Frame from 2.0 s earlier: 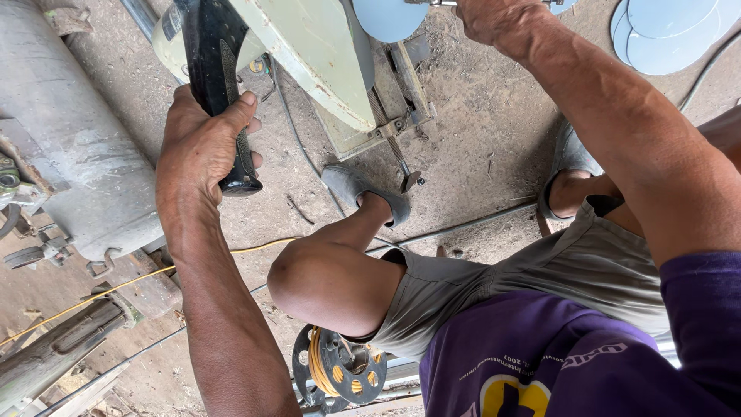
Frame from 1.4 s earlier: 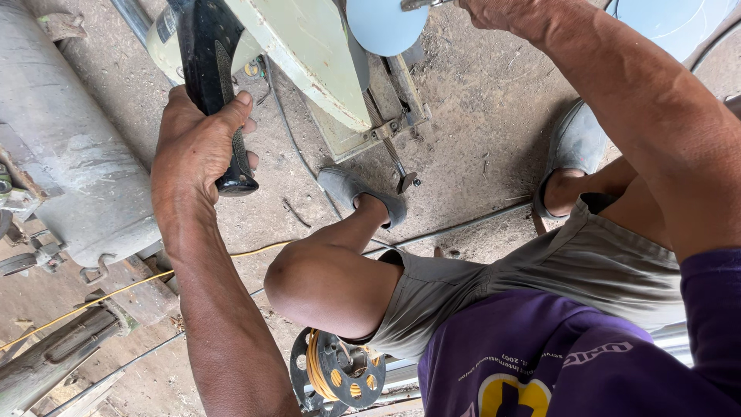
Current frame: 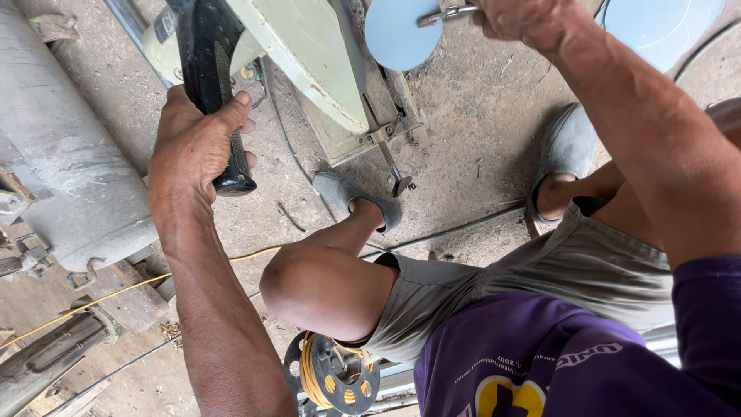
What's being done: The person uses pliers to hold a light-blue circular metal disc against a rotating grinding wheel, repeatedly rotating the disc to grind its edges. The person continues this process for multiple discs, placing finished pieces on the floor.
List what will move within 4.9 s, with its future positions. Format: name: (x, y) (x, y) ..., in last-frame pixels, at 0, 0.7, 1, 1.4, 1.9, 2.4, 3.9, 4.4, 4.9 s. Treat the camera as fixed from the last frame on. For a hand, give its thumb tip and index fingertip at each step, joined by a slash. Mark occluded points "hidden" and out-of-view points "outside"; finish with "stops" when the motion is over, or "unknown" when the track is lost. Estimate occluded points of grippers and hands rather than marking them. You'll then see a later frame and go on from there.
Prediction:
light-blue metal disc: (402, 31) (391, 9) (380, 21) (387, 35) (390, 12) (377, 28) hidden (378, 18) (385, 31)
metal locking pliers: (456, 14) (435, 27) (427, 32) (444, 22) (448, 45) (442, 48) hidden (416, 10) (431, 19)
right hand: (466, 46)/outside (438, 46)/(443, 30) (441, 53)/(440, 33) (450, 30)/(447, 25) (445, 75)/(444, 43) (441, 78)/(433, 53) unknown

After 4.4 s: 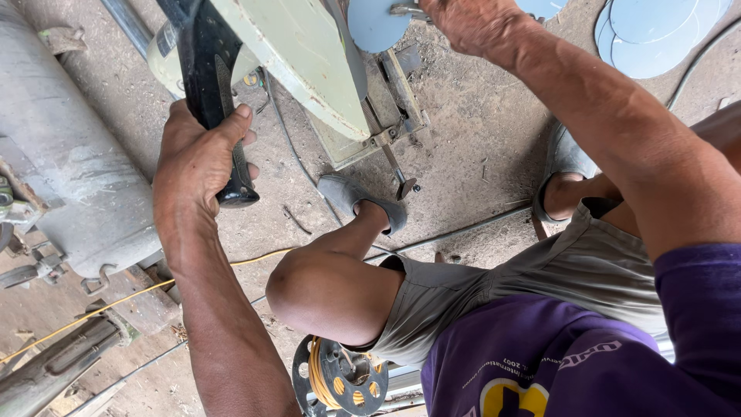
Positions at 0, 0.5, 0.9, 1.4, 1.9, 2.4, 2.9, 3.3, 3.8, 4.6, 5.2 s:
light-blue metal disc: (379, 20) (386, 33) (391, 41) (390, 26) (388, 10) (378, 15) (379, 25) (377, 38) (383, 86) (380, 54) (406, 43)
metal locking pliers: (417, 10) (432, 19) (443, 26) (441, 31) (440, 37) (428, 63) (443, 54) (396, 106) (419, 106) (393, 100) (433, 90)
pale green chop saw head with black handle: (264, 67) (263, 74) (260, 71) (261, 64) (264, 68) (268, 63) (267, 55) (265, 58) (263, 47) (260, 53) (256, 50)
left hand: (248, 108)/(222, 105) (250, 110)/(222, 105) (248, 106)/(224, 105) (246, 114)/(224, 110) (247, 117)/(225, 113) (250, 114)/(228, 109) (247, 109)/(225, 103) (245, 105)/(226, 99) (241, 93)/(224, 87) (237, 103)/(219, 101) (240, 94)/(219, 89)
right hand: (437, 9)/outside (439, 37)/(431, 24) (450, 40)/(447, 28) unknown

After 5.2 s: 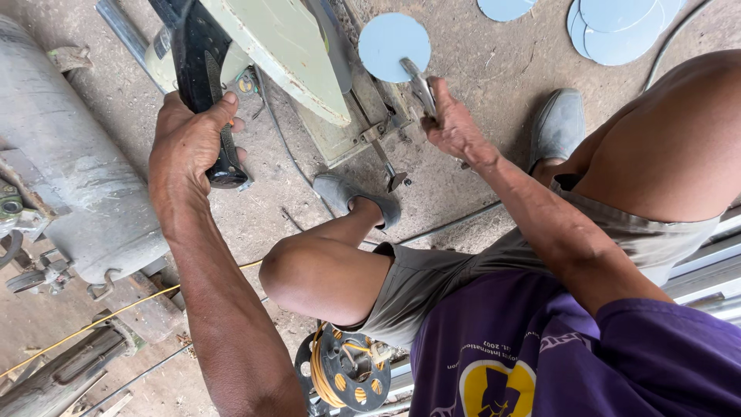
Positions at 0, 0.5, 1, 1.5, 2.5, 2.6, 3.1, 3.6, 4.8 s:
light-blue metal disc: (394, 46) (354, 34) (366, 57) (377, 54) (373, 45) (368, 47) (392, 37) (369, 31) (371, 36)
metal locking pliers: (421, 90) (387, 82) (410, 72) (421, 68) (390, 90) (387, 90) (422, 81) (385, 75) (388, 79)
right hand: (430, 91)/(424, 97) (404, 113)/(408, 61) (433, 72)/(425, 51) (446, 73)/(436, 45) (389, 114)/(405, 90) (386, 113)/(398, 91) (423, 83)/(418, 78) (377, 101)/(387, 95) (389, 112)/(395, 98)

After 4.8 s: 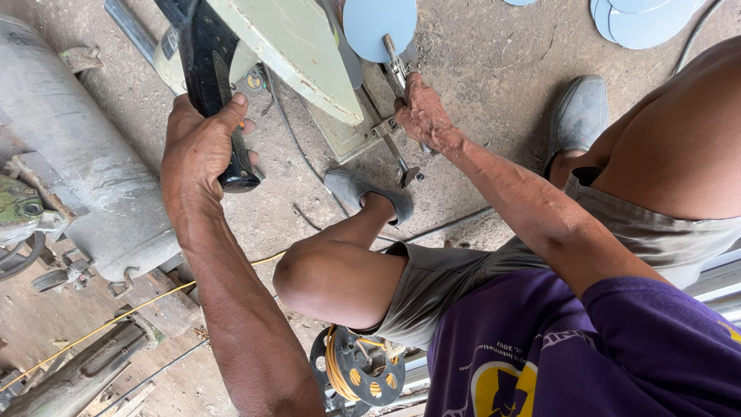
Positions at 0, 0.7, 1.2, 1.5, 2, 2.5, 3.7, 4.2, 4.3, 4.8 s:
light-blue metal disc: (380, 25) (387, 10) (379, 20) (379, 20) (384, 24) (376, 8) (367, 9) (376, 21) (378, 23) (384, 16)
metal locking pliers: (398, 70) (404, 59) (399, 65) (400, 62) (407, 69) (397, 55) (390, 54) (400, 64) (405, 62) (425, 51)
right hand: (400, 104)/(406, 90) (402, 73)/(406, 66) (401, 99)/(405, 83) (406, 99)/(410, 79) (413, 101)/(417, 87) (403, 89)/(410, 69) (396, 90)/(404, 66) (413, 96)/(414, 77) (416, 93)/(419, 77) (447, 68)/(446, 51)

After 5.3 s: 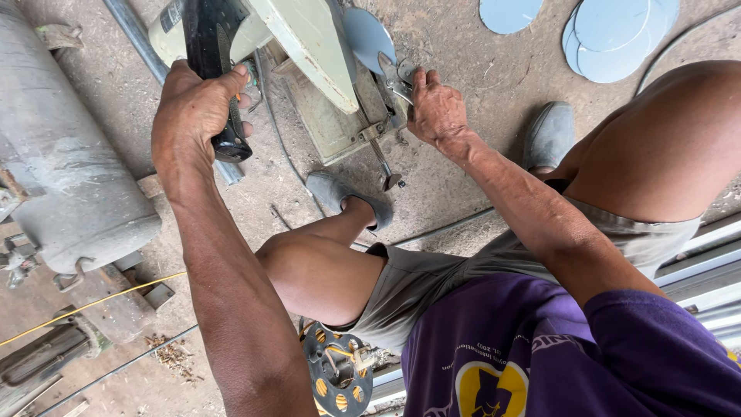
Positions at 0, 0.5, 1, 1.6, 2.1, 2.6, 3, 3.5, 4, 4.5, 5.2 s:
light-blue metal disc: (368, 39) (392, 76) (380, 40) (356, 85) (362, 81) (368, 54) (366, 55) (386, 44) (351, 49) (354, 49) (382, 51)
metal locking pliers: (397, 81) (429, 96) (414, 84) (405, 121) (403, 119) (385, 98) (382, 99) (416, 95) (375, 103) (396, 103) (403, 96)
left hand: (243, 70)/(223, 71) (241, 61)/(220, 65) (239, 71)/(222, 71) (228, 86)/(210, 88) (234, 80)/(214, 80) (233, 81)/(214, 82) (228, 84)/(213, 84) (232, 80)/(211, 78) (237, 81)/(218, 81) (242, 69)/(223, 70) (233, 74)/(215, 74)
right hand: (419, 109)/(422, 73) (452, 114)/(449, 89) (408, 107)/(405, 91) (411, 143)/(402, 137) (404, 140)/(399, 135) (382, 124)/(386, 114) (380, 129)/(383, 117) (419, 112)/(431, 94) (377, 133)/(394, 115) (402, 140)/(416, 114) (400, 94)/(400, 103)

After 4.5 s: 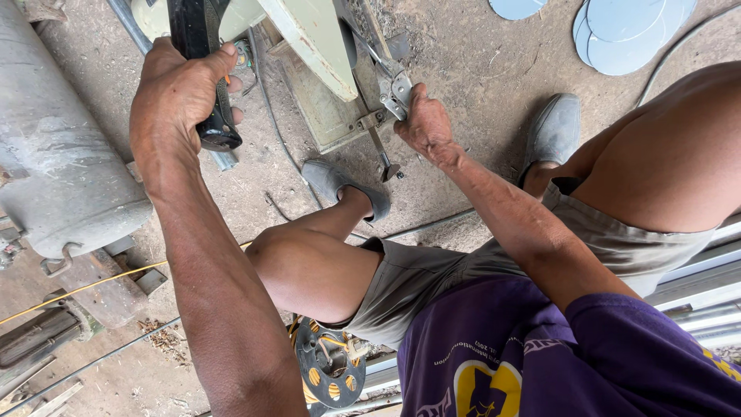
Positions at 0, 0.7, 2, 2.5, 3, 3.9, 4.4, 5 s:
light-blue metal disc: (354, 30) (383, 33) (378, 14) (417, 8) (426, 16) (375, 9) (363, 12) (371, 19)
metal locking pliers: (396, 89) (404, 81) (394, 66) (436, 60) (453, 67) (386, 62) (372, 59) (387, 69)
pale green chop saw head with black handle: (248, 30) (245, 17) (249, 35) (288, 10) (283, 27) (243, 19) (244, 25) (244, 19)
left hand: (233, 48)/(213, 49) (224, 54)/(204, 53) (232, 59)/(218, 64) (281, 15)/(261, 30) (271, 25)/(260, 54) (221, 60)/(203, 62) (217, 70)/(200, 73) (219, 58)/(200, 61)
right hand: (401, 128)/(417, 101) (401, 80)/(400, 89) (412, 91)/(396, 55) (425, 68)/(429, 54) (448, 99)/(456, 67) (386, 102)/(390, 76) (367, 97)/(378, 75) (389, 94)/(389, 82)

